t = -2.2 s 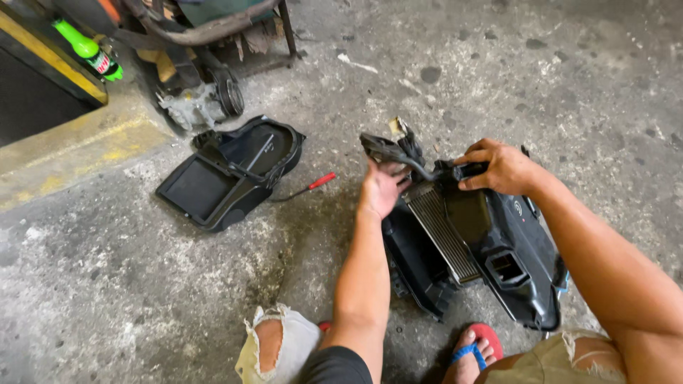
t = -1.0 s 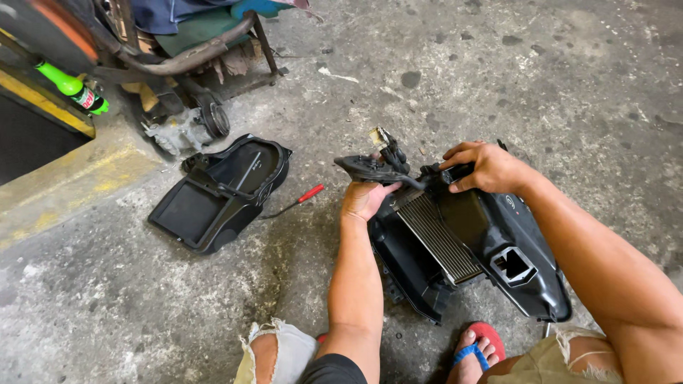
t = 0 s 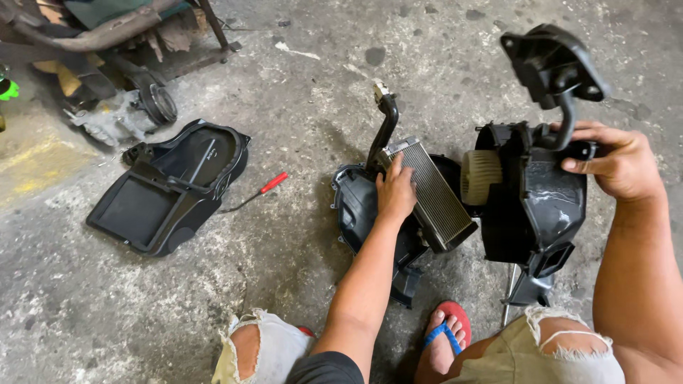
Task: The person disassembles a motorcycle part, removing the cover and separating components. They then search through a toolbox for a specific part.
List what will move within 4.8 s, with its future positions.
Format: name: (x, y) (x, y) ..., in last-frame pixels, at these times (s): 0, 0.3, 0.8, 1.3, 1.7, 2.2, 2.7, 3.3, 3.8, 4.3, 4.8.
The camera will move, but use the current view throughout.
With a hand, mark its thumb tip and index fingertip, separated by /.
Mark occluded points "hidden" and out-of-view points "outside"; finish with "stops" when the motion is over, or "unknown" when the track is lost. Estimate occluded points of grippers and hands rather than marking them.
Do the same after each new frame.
black plastic housing half with white blower fan: (530, 197) (573, 176) (578, 79) (553, 128) (543, 137) (563, 155) stops
finned metal evaporator core with black pipes: (429, 194) (429, 193) (422, 201) (419, 200) (417, 199) (413, 206) (379, 172) (361, 162) (365, 163) (393, 173) (405, 164)
left hand: (413, 186)/(412, 169) (411, 186)/(411, 174) (397, 198)/(397, 188) (400, 203)/(390, 187) (412, 200)/(389, 182) (413, 189)/(388, 177) (368, 156)/(333, 158) (315, 139)/(315, 125) (314, 138)/(326, 131) (374, 159)/(374, 138) (442, 166)/(416, 129)
right hand: (564, 168)/(567, 142) (624, 118)/(641, 102) (635, 42)/(658, 24) (597, 150)/(599, 146) (579, 158)/(579, 162) (423, 181)/(426, 173) (386, 179)/(391, 166) (384, 138)/(382, 119) (403, 189)/(385, 166) (446, 85)/(409, 83) (445, 87)/(413, 91)

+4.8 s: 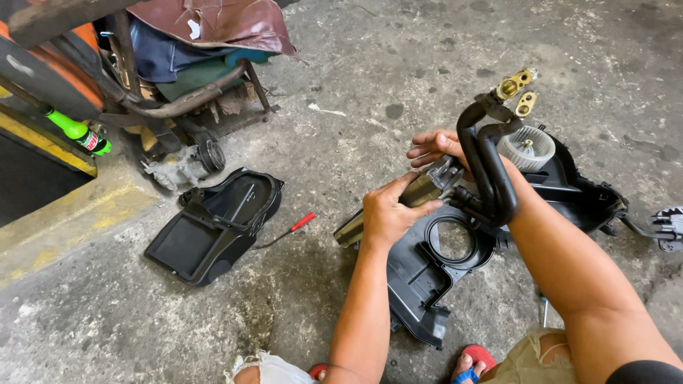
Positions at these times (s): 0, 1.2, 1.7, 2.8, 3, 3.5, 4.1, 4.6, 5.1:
finned metal evaporator core with black pipes: (411, 201) (399, 198) (396, 199) (393, 200) (395, 200) (392, 208) (394, 219) (392, 211) (388, 209)
left hand: (442, 202)/(418, 171) (427, 196)/(403, 171) (424, 194)/(400, 174) (421, 192)/(397, 170) (423, 192)/(399, 171) (436, 196)/(410, 177) (438, 210)/(412, 190) (421, 197)/(399, 192) (415, 196)/(389, 179)
right hand: (441, 137)/(418, 141) (478, 92)/(492, 85) (589, 59)/(554, 82) (484, 107)/(501, 100) (495, 92)/(501, 97) (402, 159)/(429, 160) (502, 55)/(459, 90) (531, 64)/(508, 83) (478, 83)/(450, 96)

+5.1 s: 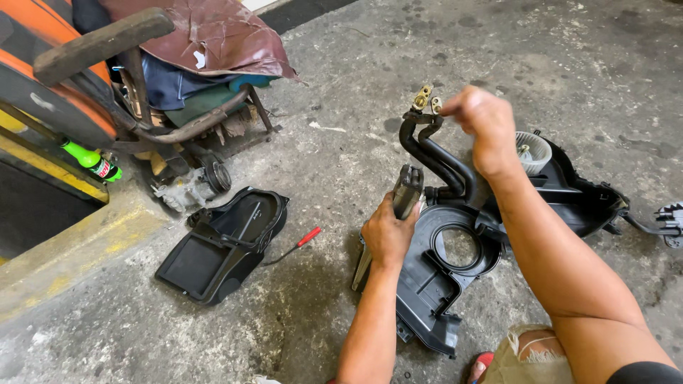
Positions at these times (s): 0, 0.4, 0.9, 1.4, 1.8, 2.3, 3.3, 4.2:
finned metal evaporator core with black pipes: (393, 219) (393, 223) (401, 222) (404, 193) (388, 170) (370, 132) hidden outside
left hand: (418, 205)/(391, 190) (426, 205)/(403, 193) (434, 210)/(408, 194) (416, 194)/(396, 186) (398, 172)/(381, 170) (385, 133)/(359, 130) unknown
right hand: (469, 96)/(444, 109) (386, 175)/(416, 175) (455, 95)/(435, 119) (504, 93)/(480, 110) (474, 137)/(461, 149) (399, 233)/(405, 204) unknown

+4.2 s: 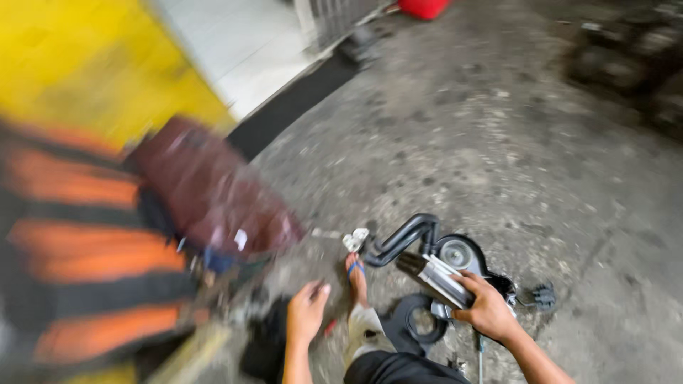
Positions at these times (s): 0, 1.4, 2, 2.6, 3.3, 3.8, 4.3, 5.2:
finned metal evaporator core with black pipes: (440, 279) outside outside outside outside outside outside outside
left hand: (327, 287)/(324, 282) outside outside outside outside outside outside outside
right hand: (458, 314)/(456, 275) outside outside outside outside outside outside outside

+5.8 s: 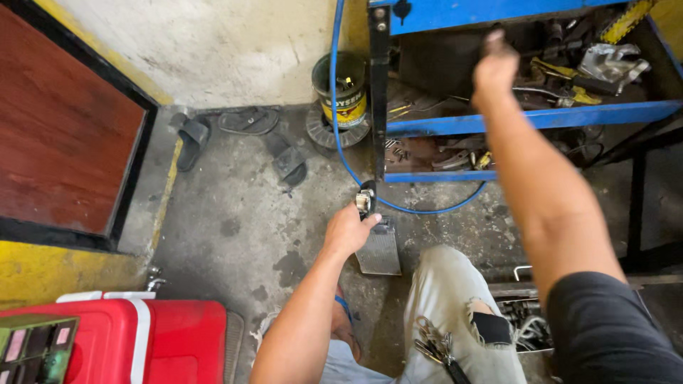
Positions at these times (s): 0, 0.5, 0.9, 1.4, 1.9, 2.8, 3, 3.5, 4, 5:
black rubber sheet: (443, 64) (503, 63) (542, 58) (525, 71) (527, 78) (546, 114) (485, 140) (390, 171) (373, 166) (372, 171)
left hand: (377, 217)/(362, 211) (378, 214)/(364, 208) (365, 204)/(351, 201) (365, 205)/(352, 201) (360, 209)/(351, 202) (359, 207)/(353, 201) (361, 207)/(355, 204) (362, 197)/(356, 194) (361, 206)/(360, 194) (368, 205)/(360, 189)
right hand: (495, 29)/(482, 46) (569, 32)/(568, 28) (613, 39)/(595, 20) (547, 71)/(560, 67) (539, 96)/(535, 104) (534, 138)/(553, 114) (446, 187)/(448, 180) (384, 210)/(382, 199) (372, 214)/(369, 205) (383, 213)/(383, 209)

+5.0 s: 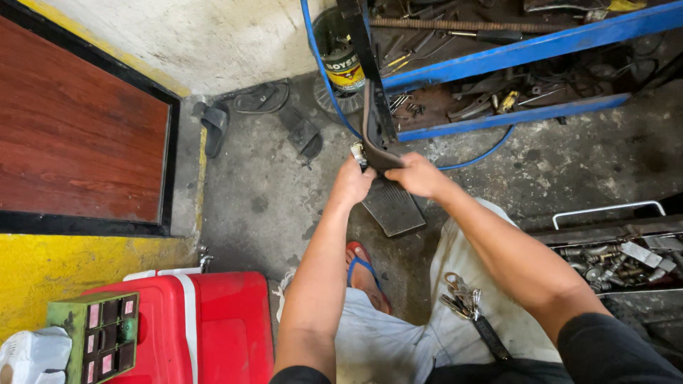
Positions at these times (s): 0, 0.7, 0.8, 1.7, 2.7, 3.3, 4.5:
finned metal evaporator core with black pipes: (391, 203) (389, 201) (390, 201) (392, 206) (391, 209) (389, 207) (416, 197)
black rubber sheet: (376, 133) (419, 138) (407, 145) (393, 157) (391, 161) (476, 86) hidden
left hand: (374, 169)/(366, 154) (367, 173)/(363, 169) (368, 174)/(364, 171) (370, 181)/(370, 176) (367, 184)/(367, 179) (366, 184)/(366, 179) (393, 191)/(389, 165)
right hand: (390, 176)/(390, 172) (435, 158)/(432, 124) (420, 160)/(405, 129) (398, 166)/(374, 146) (397, 169)/(376, 149) (548, 27)/(548, 28) (543, 263)/(539, 244)

